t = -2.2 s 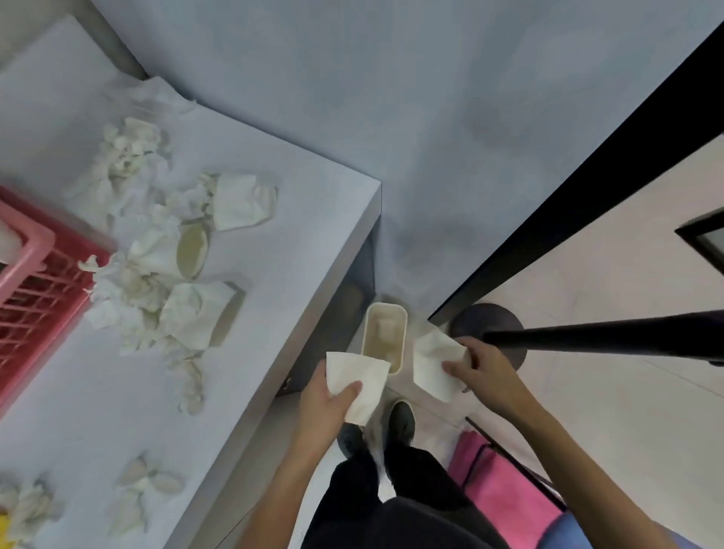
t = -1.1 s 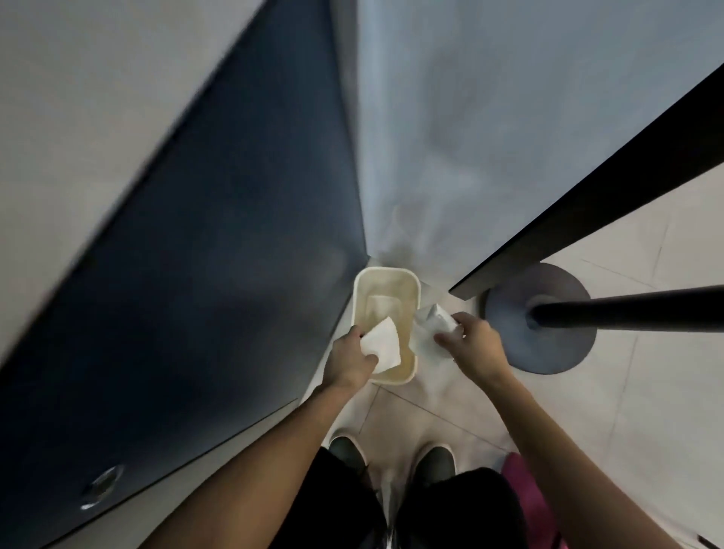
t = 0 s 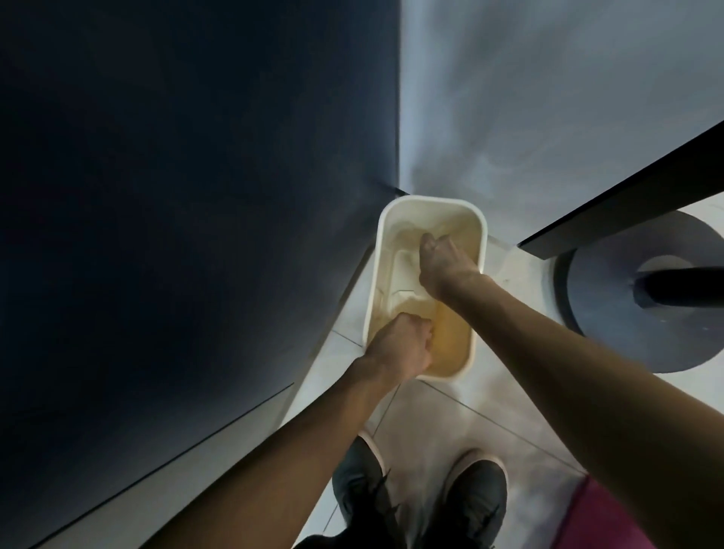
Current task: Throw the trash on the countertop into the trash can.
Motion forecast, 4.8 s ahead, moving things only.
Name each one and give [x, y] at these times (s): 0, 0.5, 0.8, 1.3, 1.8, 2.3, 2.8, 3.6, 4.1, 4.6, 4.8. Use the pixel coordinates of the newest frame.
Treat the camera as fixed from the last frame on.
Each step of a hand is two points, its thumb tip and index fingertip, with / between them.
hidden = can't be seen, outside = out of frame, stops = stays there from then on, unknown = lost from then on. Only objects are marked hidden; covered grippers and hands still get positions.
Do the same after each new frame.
crushed white paper cup: [407, 272] [429, 264] stops
left hand: [421, 336]/[425, 335] [366, 357]/[404, 366] unknown
right hand: [433, 259]/[427, 242] [493, 291]/[472, 304] unknown

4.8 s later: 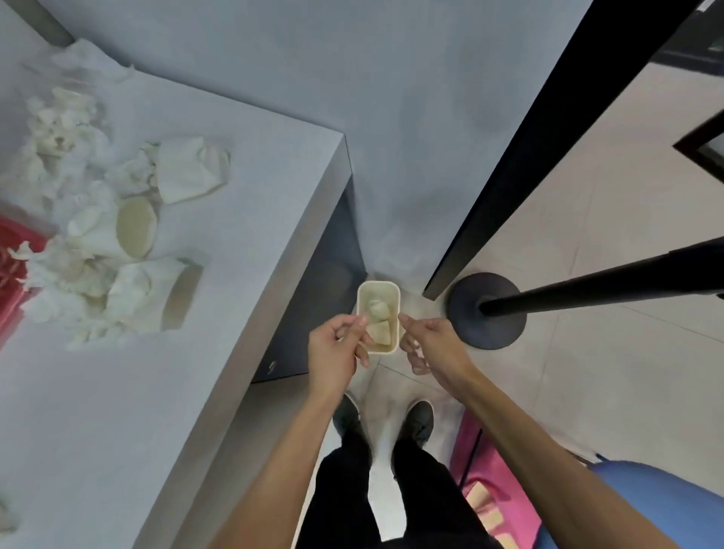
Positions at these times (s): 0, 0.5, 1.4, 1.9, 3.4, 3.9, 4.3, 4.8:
left hand: [362, 318]/[367, 328] [372, 317]/[364, 329] [366, 341]/[355, 321] [343, 337]/[349, 322] [257, 489]/[274, 465] outside outside outside
right hand: [398, 315]/[411, 345] [403, 317]/[412, 336] [386, 322]/[376, 315] [373, 314]/[374, 304] [323, 470]/[309, 468] outside outside outside

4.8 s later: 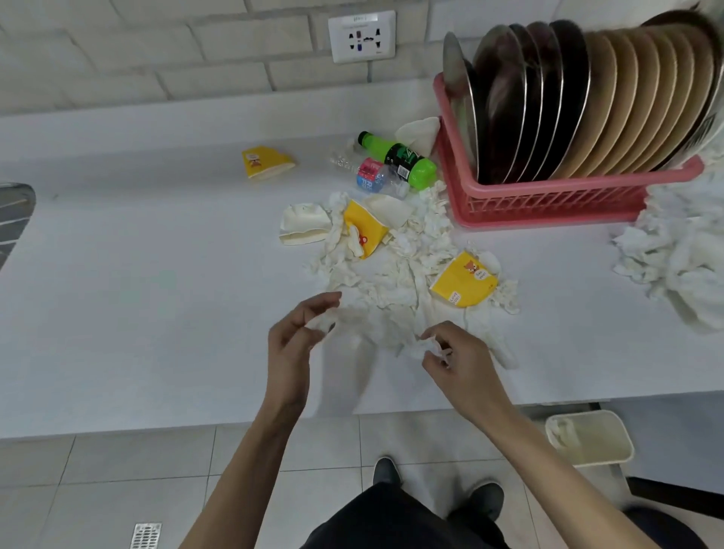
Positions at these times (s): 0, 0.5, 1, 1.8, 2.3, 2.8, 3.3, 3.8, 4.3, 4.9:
narrow tissue strip: [324, 324] [325, 348] [329, 371] [398, 360] hidden hidden hidden hidden [638, 432] hidden
thin white tissue piece: [416, 343] [402, 376] [432, 388] [434, 378] [532, 415] [649, 459] outside hidden hidden [604, 436]
left hand: [324, 334]/[326, 340] [322, 350]/[341, 334] [327, 346]/[331, 375] [412, 347]/[433, 365] [370, 336]/[354, 380] [462, 359]/[466, 366] outside/[674, 448] outside [643, 437]/[651, 444] [576, 441]/[574, 441]
right hand: [426, 356]/[424, 350] [403, 390]/[401, 360] [403, 375]/[428, 398] [409, 372]/[400, 379] [433, 364]/[458, 399] [513, 364]/[520, 416] outside outside [677, 475]/[680, 489] [603, 437]/[599, 434]

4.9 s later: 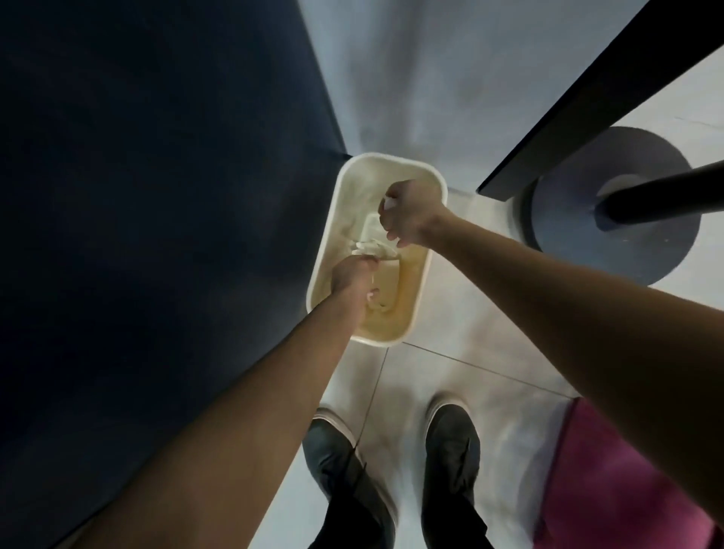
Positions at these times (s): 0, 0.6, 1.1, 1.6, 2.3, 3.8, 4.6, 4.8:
left hand: [379, 262]/[382, 261] [364, 293]/[379, 288] unknown
right hand: [385, 213]/[380, 213] [407, 231]/[391, 246] unknown

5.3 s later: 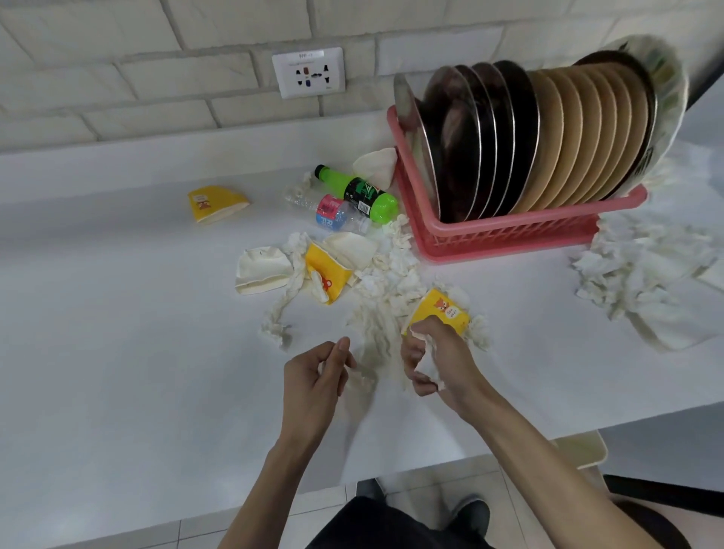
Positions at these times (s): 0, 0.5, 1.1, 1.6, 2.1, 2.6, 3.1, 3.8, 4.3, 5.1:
crumpled white tissue wad: [429, 361] [514, 373] hidden hidden hidden hidden hidden [568, 441] hidden hidden
left hand: [343, 337]/[350, 377] [446, 332]/[441, 374] outside/[694, 459] outside outside [602, 459]/[603, 461] [588, 446]/[581, 443] [567, 433]/[574, 437] [568, 444]/[577, 450] [686, 502]/[701, 515]
right hand: [409, 330]/[429, 347] [493, 333]/[519, 384] outside outside outside [647, 471]/[649, 487] [603, 475]/[601, 477] [572, 440]/[571, 436] [594, 451]/[584, 450] outside

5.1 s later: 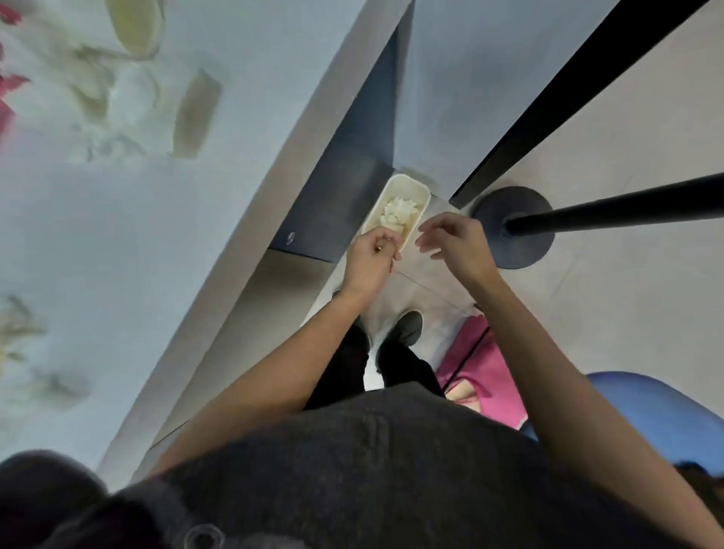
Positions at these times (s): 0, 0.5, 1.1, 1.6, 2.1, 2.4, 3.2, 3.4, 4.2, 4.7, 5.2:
small tissue clump: outside outside outside outside outside outside outside outside hidden hidden [319, 267]
left hand: [388, 246]/[401, 246] [162, 363]/[172, 363] outside outside outside outside outside outside outside outside [347, 254]/[326, 287]
right hand: [434, 236]/[421, 235] [242, 327]/[222, 343] outside outside outside outside outside outside outside outside/[14, 431] [384, 234]/[390, 262]

